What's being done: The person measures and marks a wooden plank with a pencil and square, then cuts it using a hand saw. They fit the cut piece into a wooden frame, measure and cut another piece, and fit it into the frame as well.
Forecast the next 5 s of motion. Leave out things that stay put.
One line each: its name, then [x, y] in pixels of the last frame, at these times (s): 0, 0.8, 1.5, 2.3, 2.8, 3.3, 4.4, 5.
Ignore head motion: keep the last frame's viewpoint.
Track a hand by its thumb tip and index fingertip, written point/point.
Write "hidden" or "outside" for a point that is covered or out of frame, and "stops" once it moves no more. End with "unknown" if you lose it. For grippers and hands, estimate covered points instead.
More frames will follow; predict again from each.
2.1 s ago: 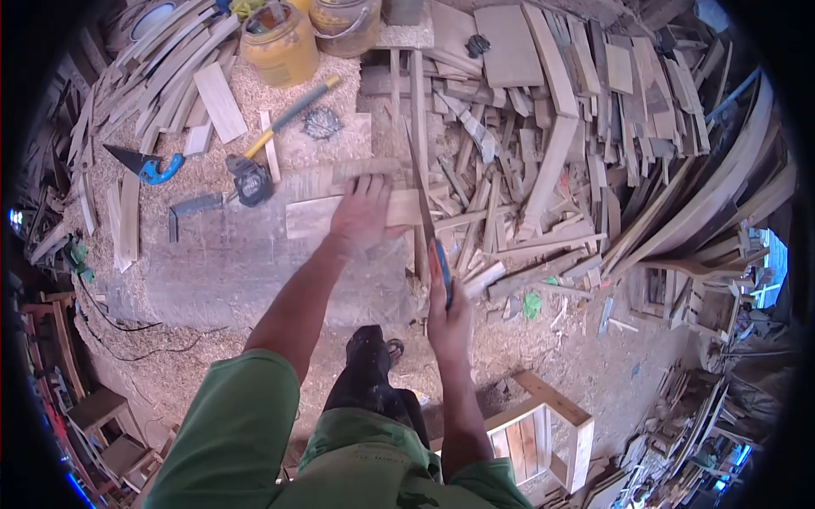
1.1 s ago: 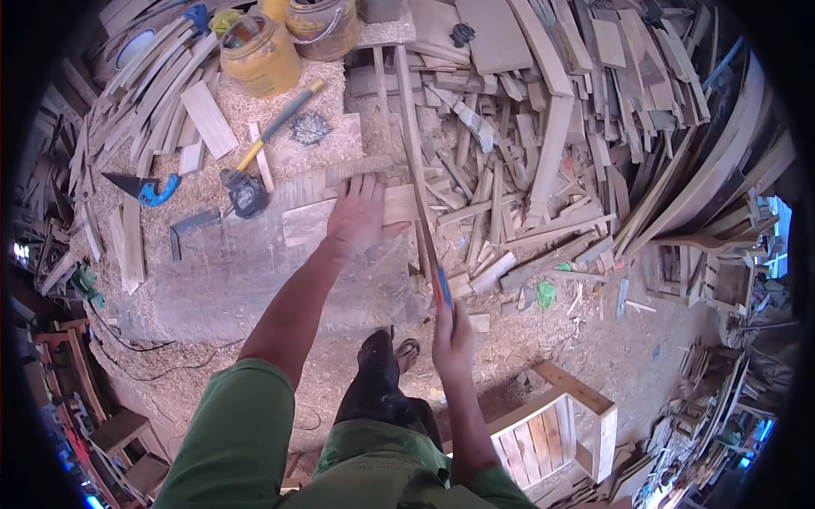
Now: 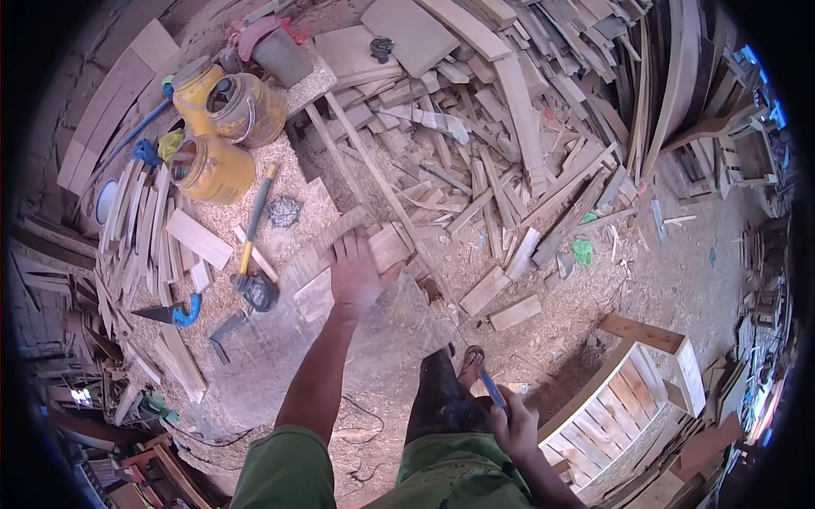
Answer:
long hand saw with orange and black handle: [460, 335] [415, 247] [455, 313] [407, 252] [416, 263] [431, 281] [455, 323] [454, 308]
right hand: [489, 404]/[496, 384] [444, 297]/[451, 300] [494, 380]/[498, 374] [435, 290]/[446, 300] [446, 315]/[456, 318] [459, 340]/[465, 330] [498, 400]/[500, 390] [484, 359]/[490, 358]

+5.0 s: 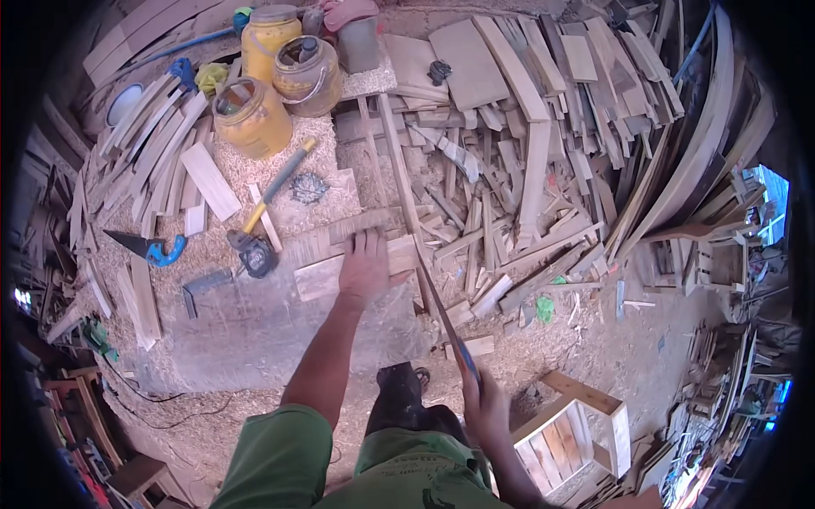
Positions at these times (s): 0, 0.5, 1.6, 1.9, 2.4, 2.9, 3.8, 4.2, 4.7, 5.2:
short light wooden plank: [355, 267] [357, 268] [359, 266] [353, 267] [353, 267] [353, 268] [357, 269] [348, 278] [310, 413] [352, 471]
long hand saw with orange and black handle: [447, 324] [447, 321] [438, 286] [460, 349] [450, 319] [438, 283] [434, 270] [393, 238] [316, 287] [331, 295]
left hand: [408, 272]/[379, 226] [406, 274]/[379, 227] [407, 271]/[382, 224] [403, 273]/[374, 229] [399, 274]/[374, 231] [399, 275]/[372, 229] [398, 282]/[376, 232] [408, 292]/[399, 257] [321, 405]/[286, 390] [333, 495]/[337, 492]
right hand: [466, 374]/[467, 375] [464, 377]/[467, 379] [445, 326]/[450, 327] [477, 415]/[479, 412] [465, 375]/[466, 375] [443, 335]/[448, 338] [436, 315]/[441, 317] [442, 336]/[456, 306] [395, 306]/[383, 277] [378, 382]/[382, 370]

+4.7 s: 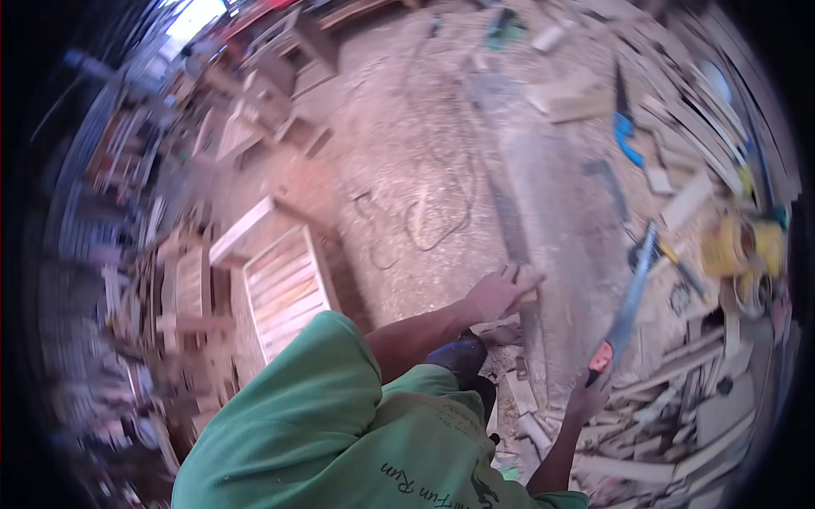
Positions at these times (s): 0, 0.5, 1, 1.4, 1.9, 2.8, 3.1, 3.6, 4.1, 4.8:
short light wooden plank: [512, 295] [433, 324] [367, 280] [295, 256] [291, 253] [288, 233] [283, 232] [294, 242] [315, 254] [321, 259]
left hand: [520, 307]/[538, 275] [402, 300]/[391, 296] [334, 289]/[337, 270] [299, 279]/[301, 264] [299, 237]/[296, 231] [289, 248]/[287, 244] [292, 250]/[290, 244] [291, 249]/[290, 243] [290, 241]/[292, 241] [296, 237]/[298, 238]
right hand: [586, 370]/[612, 360] [525, 355]/[524, 352] [403, 280]/[410, 274] [282, 241]/[292, 241] [284, 246]/[292, 246] [289, 234]/[287, 229] [283, 229]/[283, 224] [290, 230]/[292, 224] [317, 269]/[319, 245] [334, 268]/[334, 246]

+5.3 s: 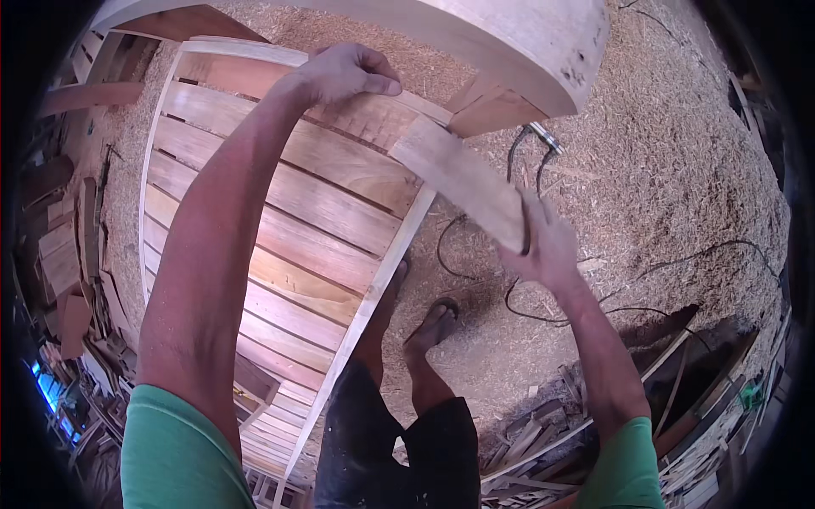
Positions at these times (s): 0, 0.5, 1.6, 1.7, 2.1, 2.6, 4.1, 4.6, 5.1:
short light wooden plank: [461, 181] [463, 173] [452, 151] [467, 163] [449, 147] [448, 158] [493, 176] [439, 94] [397, 77]
left hand: [396, 90]/[390, 83] [398, 93]/[391, 84] [393, 81]/[399, 78] [391, 84]/[396, 81] [390, 77]/[395, 77] [387, 82]/[390, 84] [450, 145]/[484, 146] [407, 97]/[442, 96] [373, 88]/[406, 81]
right hand: [496, 254]/[514, 192] [501, 233]/[529, 176] [446, 203]/[444, 204] [461, 207]/[451, 206] [452, 207]/[452, 211] [446, 187]/[431, 204] [545, 198]/[550, 248] [517, 153]/[539, 119] [443, 114]/[483, 73]

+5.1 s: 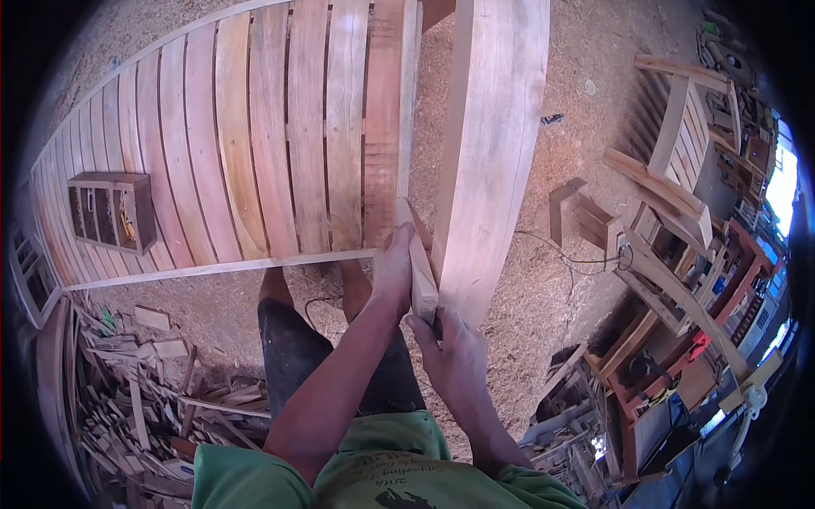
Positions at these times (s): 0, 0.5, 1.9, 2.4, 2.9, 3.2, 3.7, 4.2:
short light wooden plank: [418, 258] [421, 256] [395, 253] [400, 248] stops
yellow pencil: hidden hidden hidden [541, 279] [434, 271] [434, 275] [439, 268] [452, 258]
left hand: [407, 225]/[418, 236] [406, 219]/[418, 231] [393, 263]/[389, 253] [437, 261]/[394, 233] [418, 242]/[379, 233] [411, 238]/[377, 234] [411, 231]/[387, 232] [418, 236]/[410, 235]
right hand: [410, 322]/[430, 315] [423, 317]/[447, 318] unknown

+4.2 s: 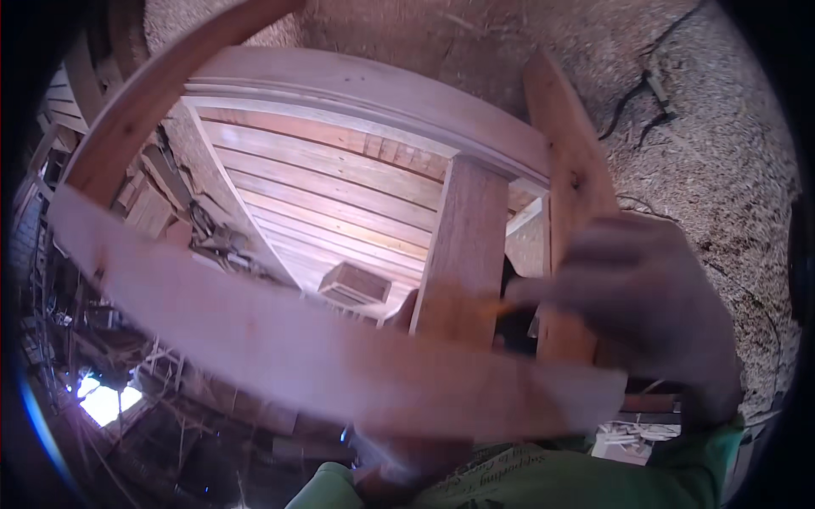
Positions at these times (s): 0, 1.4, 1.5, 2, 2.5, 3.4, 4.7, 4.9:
short light wooden plank: [460, 274] [539, 430] [539, 424] [587, 391] [584, 389] [583, 394] [580, 402] [581, 403]
yellow pencil: [490, 309] hidden hidden hidden [511, 426] [536, 419] [555, 416] [537, 448]
metal try square: hidden [601, 419] [601, 419] [601, 419] [601, 419] [569, 413] stops
left hand: [388, 324]/[421, 289] [531, 441]/[551, 452] [535, 436]/[550, 443] [585, 398]/[592, 402] [618, 399]/[627, 400] [578, 406]/[582, 408] stops
right hand: [580, 302]/[532, 276] [526, 442]/[531, 435] [524, 434]/[528, 427] [485, 413]/[488, 408] [506, 431]/[509, 424] [532, 422]/[536, 418] [551, 417]/[555, 414] [529, 452]/[532, 449]

